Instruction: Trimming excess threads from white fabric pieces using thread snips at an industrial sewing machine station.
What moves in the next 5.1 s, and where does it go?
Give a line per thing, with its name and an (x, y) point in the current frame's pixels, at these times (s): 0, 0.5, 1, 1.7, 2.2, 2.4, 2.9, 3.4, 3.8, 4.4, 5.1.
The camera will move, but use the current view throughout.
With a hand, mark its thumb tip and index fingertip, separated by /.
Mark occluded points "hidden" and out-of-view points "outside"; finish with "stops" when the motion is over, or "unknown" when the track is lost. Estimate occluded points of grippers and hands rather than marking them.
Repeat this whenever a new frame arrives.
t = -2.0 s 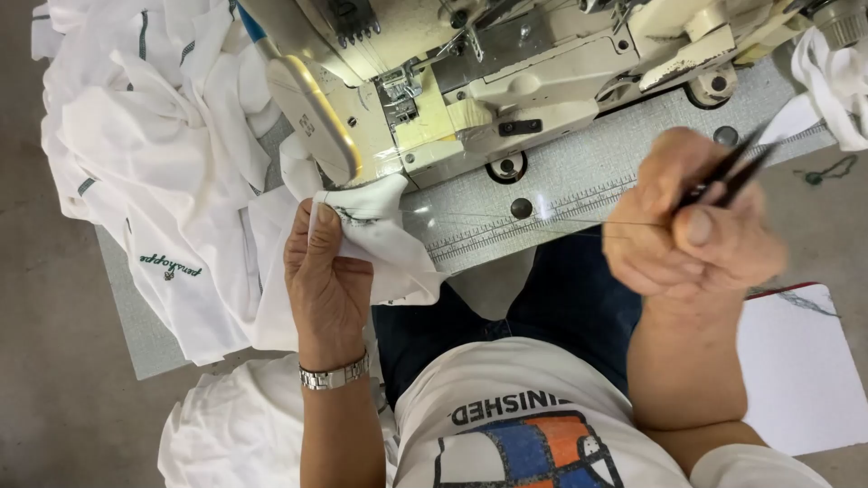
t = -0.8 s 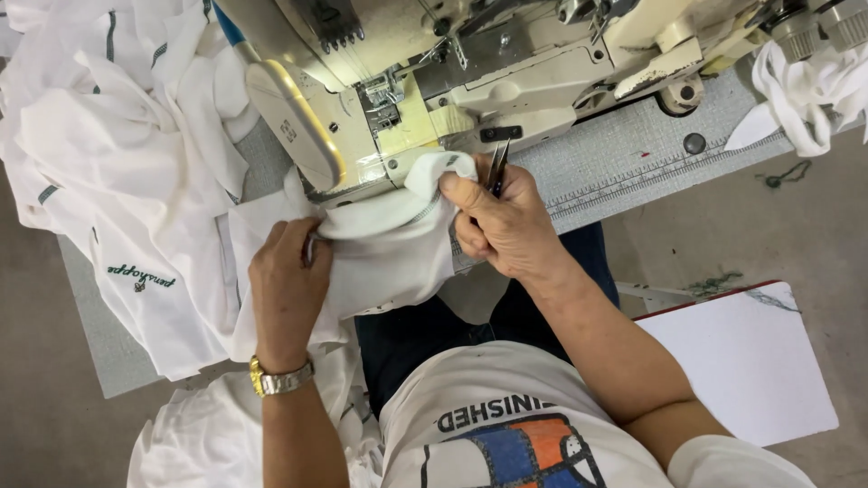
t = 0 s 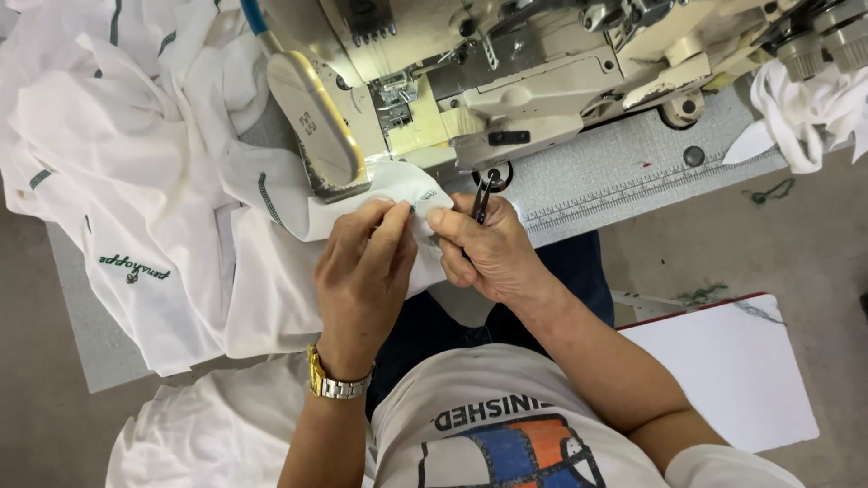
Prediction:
black thread snips: (480, 203) (490, 192) (480, 209) (487, 194) (487, 208) (479, 218) (483, 211) (489, 203) (487, 202) (501, 203) (492, 209)
white garment with green stitching: (332, 237) (374, 249) (338, 244) (359, 258) (328, 252) (326, 251) (378, 255) (360, 259) (359, 256) (384, 265) (378, 265)
left hand: (397, 216)/(406, 204) (328, 217)/(332, 206) (399, 217)/(405, 209) (256, 224)/(264, 224) (396, 220)/(403, 210) (393, 222)/(396, 213) (361, 228)/(359, 222) (260, 236)/(261, 229) (387, 226)/(375, 200) (396, 229)/(396, 238) (400, 227)/(403, 233)
right hand: (426, 217)/(446, 239) (445, 204)/(461, 224) (427, 218)/(455, 249) (447, 198)/(459, 209) (437, 217)/(436, 225) (421, 221)/(422, 221) (431, 214)/(426, 216) (442, 203)/(442, 207) (437, 209)/(435, 211) (440, 198)/(443, 207) (431, 204)/(441, 228)

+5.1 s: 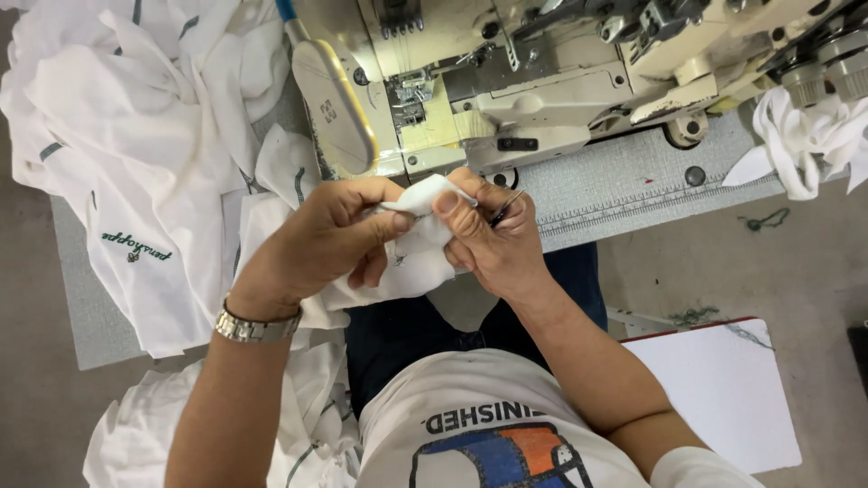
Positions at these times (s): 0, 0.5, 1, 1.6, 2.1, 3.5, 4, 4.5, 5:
black thread snips: (502, 210) (521, 179) (521, 148) (430, 196) (443, 194) (420, 193) (473, 184) (567, 156) (639, 163)
white garment with green stitching: (387, 258) (382, 243) (383, 237) (369, 246) (367, 246) (364, 247) (370, 244) stops
left hand: (411, 221)/(413, 227) (384, 192)/(335, 217) (362, 179)/(363, 187) (365, 188)/(350, 203) (375, 184)/(344, 203) (383, 157)/(375, 185) (384, 164)/(367, 190) (378, 171)/(358, 194) (377, 163)/(359, 184)
right hand: (442, 201)/(450, 226) (463, 165)/(465, 186) (510, 158)/(489, 165) (405, 193)/(401, 193) (428, 183)/(414, 186) (399, 189)/(406, 198) (428, 172)/(436, 153) (508, 138)/(502, 146) (615, 131)/(613, 153)

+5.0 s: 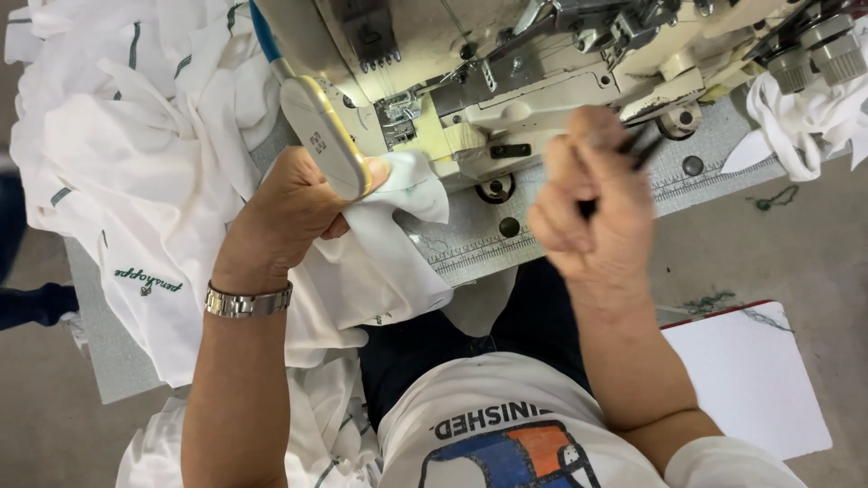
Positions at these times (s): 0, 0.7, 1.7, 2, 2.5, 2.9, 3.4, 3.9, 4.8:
black thread snips: (624, 163) (423, 230) (498, 208) (494, 168) (435, 216) (438, 213) (464, 215) (469, 204) (487, 200)
left hand: (370, 182)/(355, 203) (397, 186)/(311, 189) (388, 198)/(295, 200) (391, 190)/(319, 194) (381, 181)/(320, 198) (383, 181)/(343, 208) (385, 181)/(330, 190) (392, 183)/(321, 181) (385, 204)/(321, 237)
right hand: (597, 134)/(598, 154) (419, 196)/(417, 195) (442, 201)/(438, 188) (445, 172)/(444, 182) (416, 219)/(404, 201) (417, 215)/(408, 204) (431, 202)/(434, 193) (443, 207)/(434, 217) (423, 210)/(418, 152)

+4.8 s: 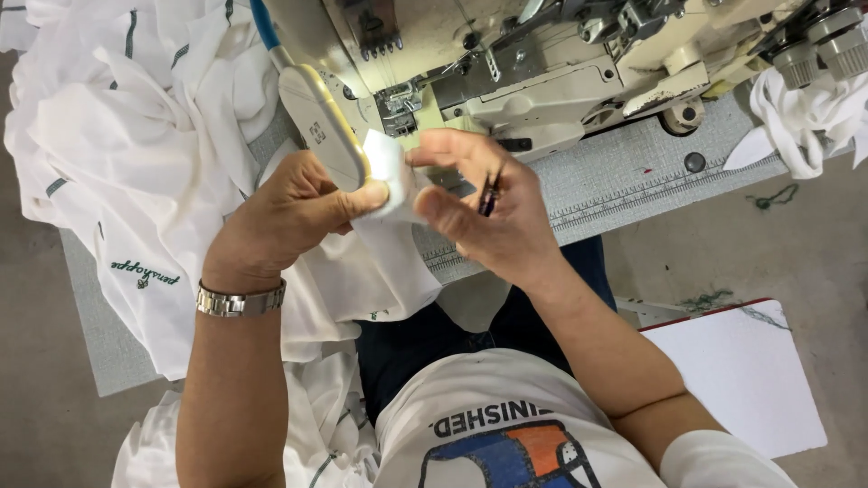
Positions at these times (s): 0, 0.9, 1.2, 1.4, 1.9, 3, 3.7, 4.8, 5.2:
black thread snips: (488, 194) (525, 229) (471, 218) (439, 212) (445, 205) hidden (423, 243) (425, 247) (482, 206)
white garment with green stitching: (369, 258) (351, 247) (344, 259) stops
left hand: (386, 197)/(321, 230) (316, 236)/(322, 224) (320, 217)/(334, 228) (328, 221)/(344, 239) (327, 231)/(343, 236) (354, 245)/(376, 251) (351, 231)/(364, 238) (384, 247)/(388, 260) (380, 252)/(392, 253)
right hand: (424, 203)/(419, 145) (472, 195)/(467, 185) (377, 258)/(367, 229) (404, 208)/(398, 215) (407, 208)/(404, 217) (387, 251)/(377, 236) (411, 246)/(399, 239) (409, 245)/(410, 260) (442, 204)/(453, 213)

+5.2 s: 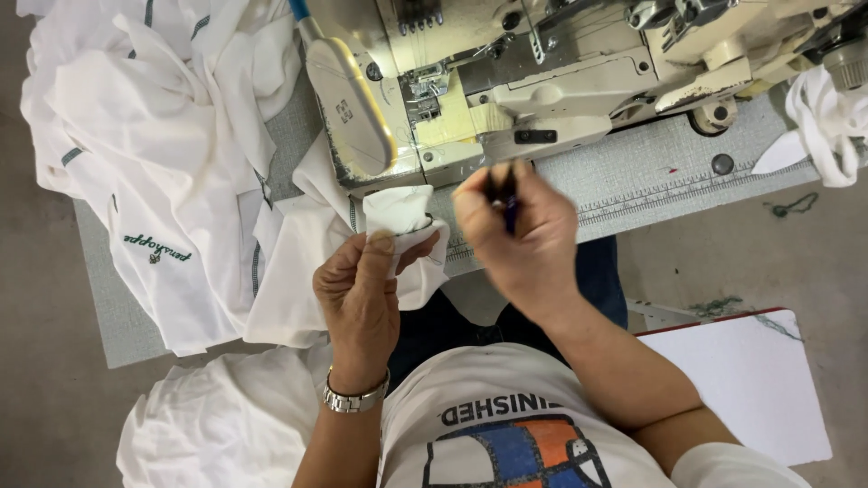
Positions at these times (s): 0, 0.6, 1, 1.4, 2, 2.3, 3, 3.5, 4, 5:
black thread snips: (503, 197) (501, 185) (457, 239) (504, 204) (427, 243) (442, 203) (494, 208) (423, 245) (410, 240) (454, 224)
left hand: (393, 239)/(405, 241) (364, 238)/(386, 245) (365, 233)/(385, 244) (345, 237)/(363, 242) (348, 243)/(361, 235) (356, 244)/(373, 240) (361, 239)/(386, 245) (364, 239)/(376, 237) (365, 235)/(375, 256) (357, 224)/(366, 227)
right hand: (462, 193)/(472, 203) (449, 189)/(452, 209) (415, 226)/(410, 228) (444, 220)/(444, 231) (413, 243)/(398, 240) (447, 217)/(430, 221) (442, 233)/(435, 236) (395, 246)/(401, 240) (399, 242)/(407, 244) (418, 216)/(413, 217)

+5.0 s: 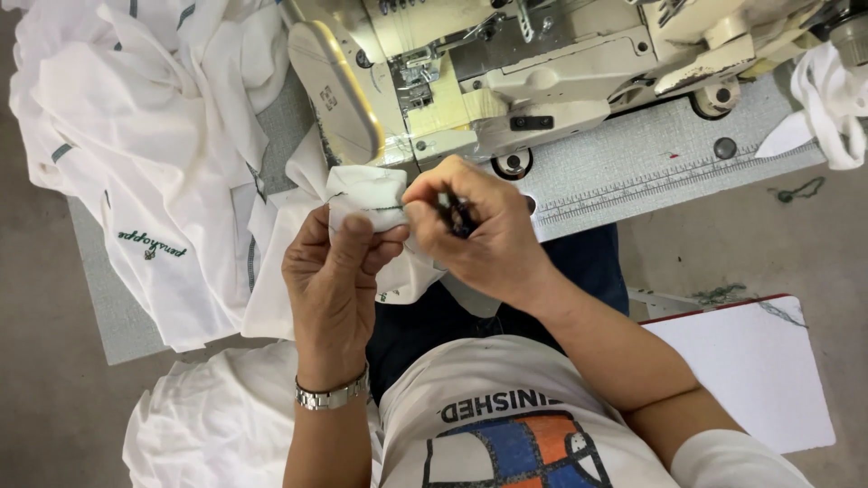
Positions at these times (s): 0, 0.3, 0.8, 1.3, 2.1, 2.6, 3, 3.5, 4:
black thread snips: (454, 214) (451, 186) (462, 175) (502, 168) (435, 195) (479, 188) (467, 198) (500, 164) (569, 149)
white garment with green stitching: (353, 233) (363, 229) (363, 222) (371, 222) stops
left hand: (356, 215)/(365, 218) (358, 178)/(372, 190) (383, 169)/(391, 185) (345, 166)/(347, 176) (354, 169)/(350, 180) (350, 178)/(349, 188) (360, 186)/(356, 193) (363, 186)/(360, 183) (375, 186)/(373, 193)
right hand: (417, 206)/(412, 207) (410, 172)/(405, 168) (428, 163)/(422, 170) (467, 155)/(452, 163) (417, 193)/(400, 184) (446, 183)/(436, 187) (418, 198)/(422, 174) (437, 171)/(444, 191) (496, 142)/(498, 164)

